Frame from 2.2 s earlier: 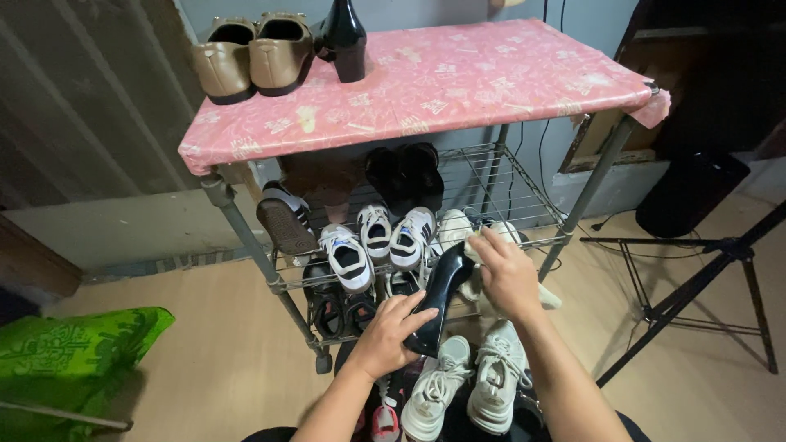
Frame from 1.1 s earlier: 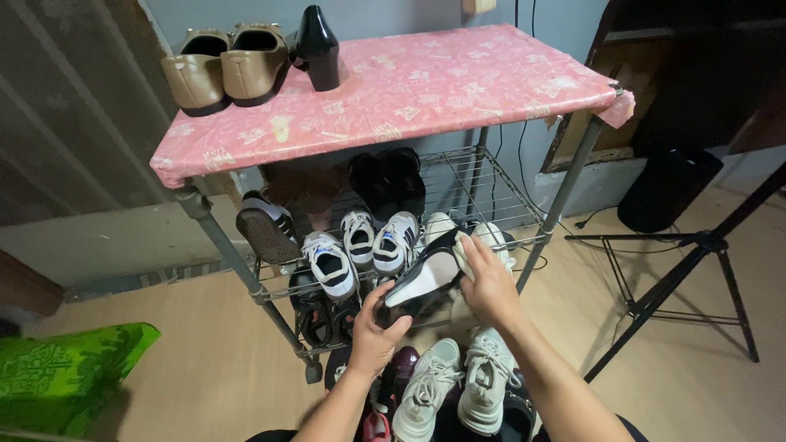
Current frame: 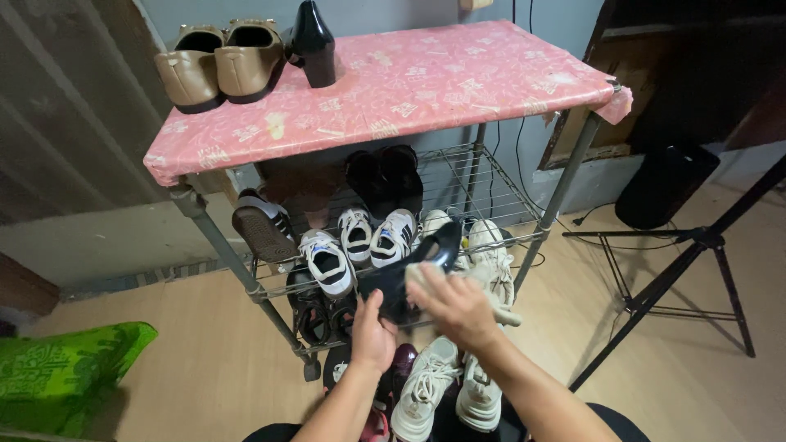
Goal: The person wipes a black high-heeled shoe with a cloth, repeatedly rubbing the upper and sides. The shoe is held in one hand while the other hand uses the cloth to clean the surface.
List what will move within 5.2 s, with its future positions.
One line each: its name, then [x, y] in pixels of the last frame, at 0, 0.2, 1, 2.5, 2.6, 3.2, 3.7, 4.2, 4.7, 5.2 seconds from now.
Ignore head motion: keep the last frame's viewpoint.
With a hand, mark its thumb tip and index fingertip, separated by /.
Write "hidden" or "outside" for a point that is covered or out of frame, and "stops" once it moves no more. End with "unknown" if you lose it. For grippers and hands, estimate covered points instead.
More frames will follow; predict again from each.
black high-heeled shoe: [405, 270] [402, 270] [406, 267] [427, 262] [427, 261] [428, 263] [432, 273] [447, 272] [458, 277] [446, 285]
beige cloth: [457, 297] [450, 306] [446, 300] [438, 301] [441, 299] [444, 294] [484, 276] [493, 300] [478, 320] [471, 322]
left hand: [377, 293]/[378, 277] [371, 289]/[371, 268] [377, 287]/[377, 271] [391, 293]/[395, 293] [390, 293]/[395, 294] [396, 298]/[397, 292] [399, 303]/[400, 296] [415, 324]/[409, 291] [412, 335]/[448, 321] [417, 323]/[404, 289]
right hand: [431, 291]/[410, 278] [454, 290]/[436, 255] [446, 274]/[441, 245] [429, 302]/[420, 290] [432, 299]/[424, 284] [442, 290]/[424, 277] [487, 263]/[469, 249] [514, 249]/[505, 247] [513, 246]/[501, 248] [497, 247]/[488, 247]

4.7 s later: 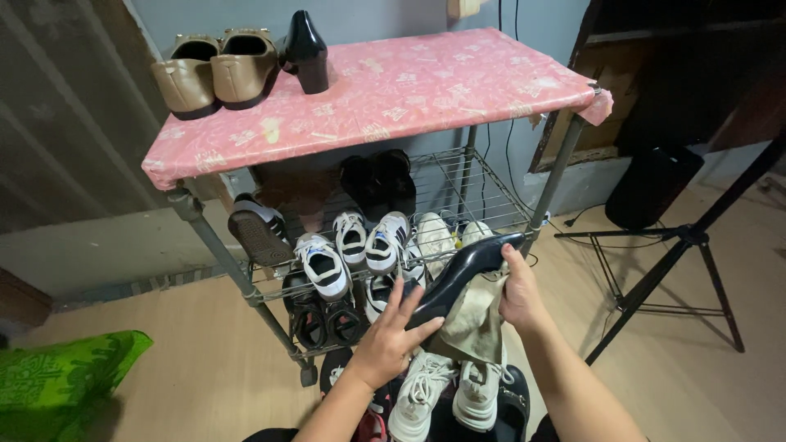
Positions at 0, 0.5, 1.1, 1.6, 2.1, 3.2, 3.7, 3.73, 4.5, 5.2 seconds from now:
black high-heeled shoe: [452, 277] [440, 285] [418, 268] [415, 278] [413, 278] [414, 282] [408, 280] [409, 280] [407, 282] [411, 291]
beige cloth: [473, 319] [466, 321] [459, 323] [477, 285] [474, 292] [473, 303] [435, 323] [436, 326] [466, 301] [484, 282]
left hand: [408, 335]/[443, 320] [413, 323]/[399, 289] [412, 315]/[392, 283] [407, 316]/[385, 281] [409, 317]/[386, 289] [403, 314]/[386, 291] [375, 302]/[381, 284] [374, 301]/[380, 284] [387, 301]/[379, 281] [389, 303]/[386, 290]
right hand: [505, 246]/[494, 248] [490, 247]/[481, 248] [437, 319]/[407, 297] [455, 276]/[436, 258] [448, 282]/[427, 262] [474, 261]/[476, 234] [432, 312]/[411, 292] [424, 317]/[407, 296] [438, 291]/[424, 264] [465, 269]/[454, 243]

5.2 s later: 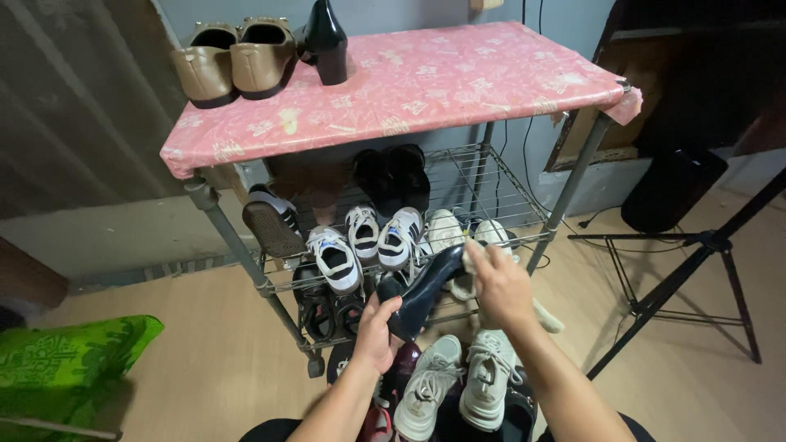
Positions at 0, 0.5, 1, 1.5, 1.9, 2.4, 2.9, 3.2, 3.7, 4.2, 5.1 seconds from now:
black high-heeled shoe: [422, 289] [426, 275] [415, 309] [416, 315] [408, 324] [416, 325] [431, 330] [431, 321] [434, 307] [463, 322] [446, 274]
beige cloth: [497, 282] [454, 314] [480, 322] [477, 316] [463, 320] [470, 330] [471, 337] [459, 352] [461, 357] [500, 323] [462, 334]
left hand: [399, 300]/[397, 286] [420, 315]/[404, 283] [428, 337]/[420, 309] [428, 339]/[420, 318] [427, 338]/[422, 319] [431, 351]/[418, 324] [437, 358]/[429, 307] [440, 362]/[431, 303] [448, 353]/[416, 290] [453, 390]/[451, 300] [432, 318]/[416, 282]
right hand: [478, 268]/[467, 242] [429, 315]/[425, 289] [458, 305]/[436, 281] [446, 303]/[423, 284] [424, 321]/[406, 310] [437, 317]/[418, 304] [467, 301]/[446, 284] [437, 322]/[437, 294] [450, 316]/[462, 300] [504, 286]/[496, 275] [432, 317]/[440, 301]

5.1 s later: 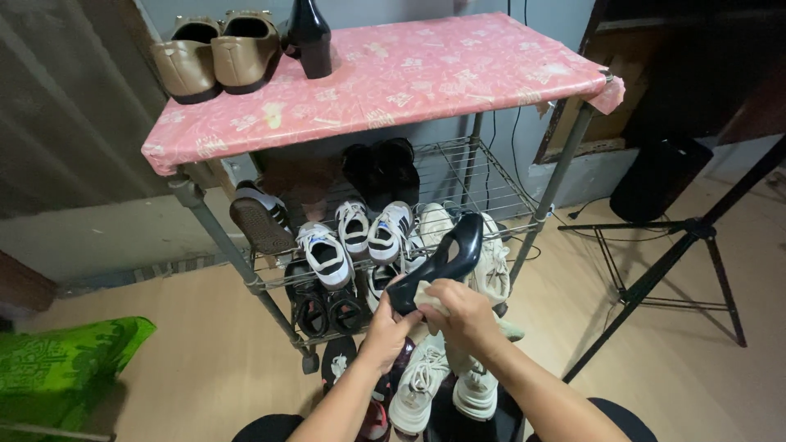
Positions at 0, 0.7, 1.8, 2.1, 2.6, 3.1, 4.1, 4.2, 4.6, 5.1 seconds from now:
black high-heeled shoe: [436, 266] [424, 261] [416, 259] [421, 261] [412, 264] [406, 264] [414, 253] [408, 256] [415, 255] [401, 253]
beige cloth: [452, 325] [449, 275] [473, 270] [454, 279] [458, 291] [443, 265] [410, 277] [422, 260] [415, 316] [433, 286]
left hand: [422, 310]/[406, 275] [413, 301]/[392, 270] [402, 292]/[380, 267] [409, 301]/[390, 269] [403, 296]/[388, 271] [393, 290]/[383, 275] [402, 300]/[388, 273] [401, 297]/[387, 273] [408, 301]/[394, 275] [396, 295]/[382, 269]
right hand: [422, 309]/[430, 293] [450, 280]/[432, 261] [503, 247]/[518, 230] [470, 249]/[465, 239] [471, 239]/[465, 234] [438, 261]/[443, 221] [427, 294]/[397, 274] [415, 293]/[416, 259] [417, 307]/[392, 289] [450, 276]/[421, 263]

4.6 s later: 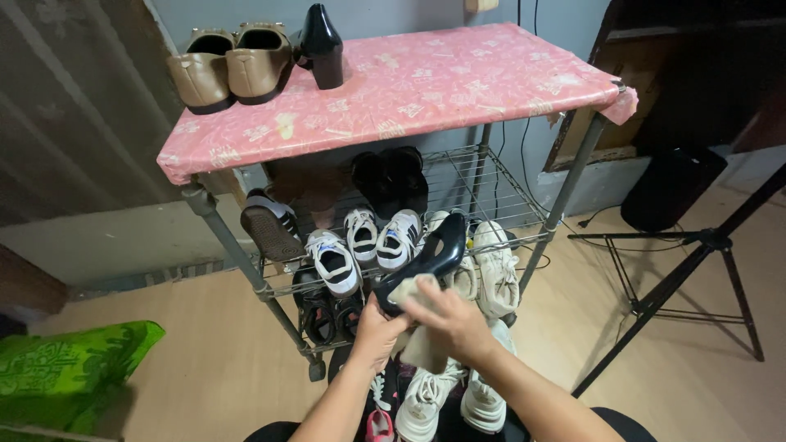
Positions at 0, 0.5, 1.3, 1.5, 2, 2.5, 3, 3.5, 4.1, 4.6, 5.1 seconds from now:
black high-heeled shoe: [424, 264] [410, 262] [408, 265] [409, 265] [405, 272] [403, 271] [402, 271] [412, 271] [419, 276] [429, 288] [427, 290]
beige cloth: [424, 325] [442, 295] [439, 276] [452, 278] [449, 293] [453, 315] [467, 299] [467, 300] [474, 296] [478, 296] [470, 291]
left hand: [417, 310]/[403, 284] [405, 304]/[390, 278] [399, 307]/[388, 284] [400, 298]/[386, 274] [385, 293]/[377, 285] [378, 289]/[376, 285] [373, 287]/[373, 285] [395, 302]/[382, 276] [406, 318]/[394, 278] [422, 334]/[422, 301] [393, 316]/[423, 302]
right hand: [425, 317]/[401, 299] [460, 285]/[431, 272] [454, 283]/[429, 267] [467, 279]/[446, 254] [449, 283]/[434, 263] [449, 284]/[444, 259] [463, 278]/[447, 255] [468, 273]/[451, 247] [481, 269]/[464, 238] [487, 262]/[470, 233] [474, 266]/[459, 237]

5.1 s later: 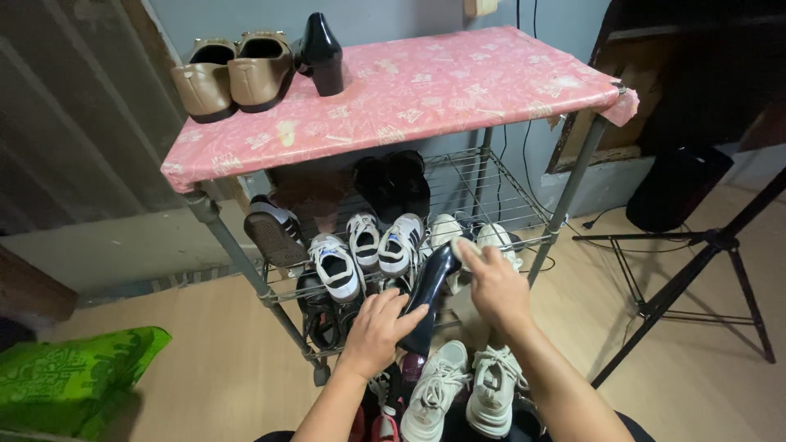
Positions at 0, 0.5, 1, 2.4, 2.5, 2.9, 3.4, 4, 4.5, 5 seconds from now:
beige cloth: [472, 295] [453, 316] [468, 301] [464, 300] [466, 302] [466, 301] [480, 316] [476, 309] [467, 302] [469, 296]
left hand: [394, 321]/[424, 307] [387, 324]/[422, 309] [392, 321]/[424, 311] [409, 326]/[397, 285] [408, 325]/[396, 285] [408, 325]/[398, 285] [409, 328]/[398, 288] stops
right hand: [475, 270]/[460, 241] [447, 288]/[428, 267] [480, 267]/[462, 239] [471, 273]/[450, 245] [479, 270]/[453, 241] [477, 276]/[453, 247] [484, 270]/[457, 249] [481, 276]/[457, 253] [483, 276]/[446, 249] [486, 269]/[462, 238]

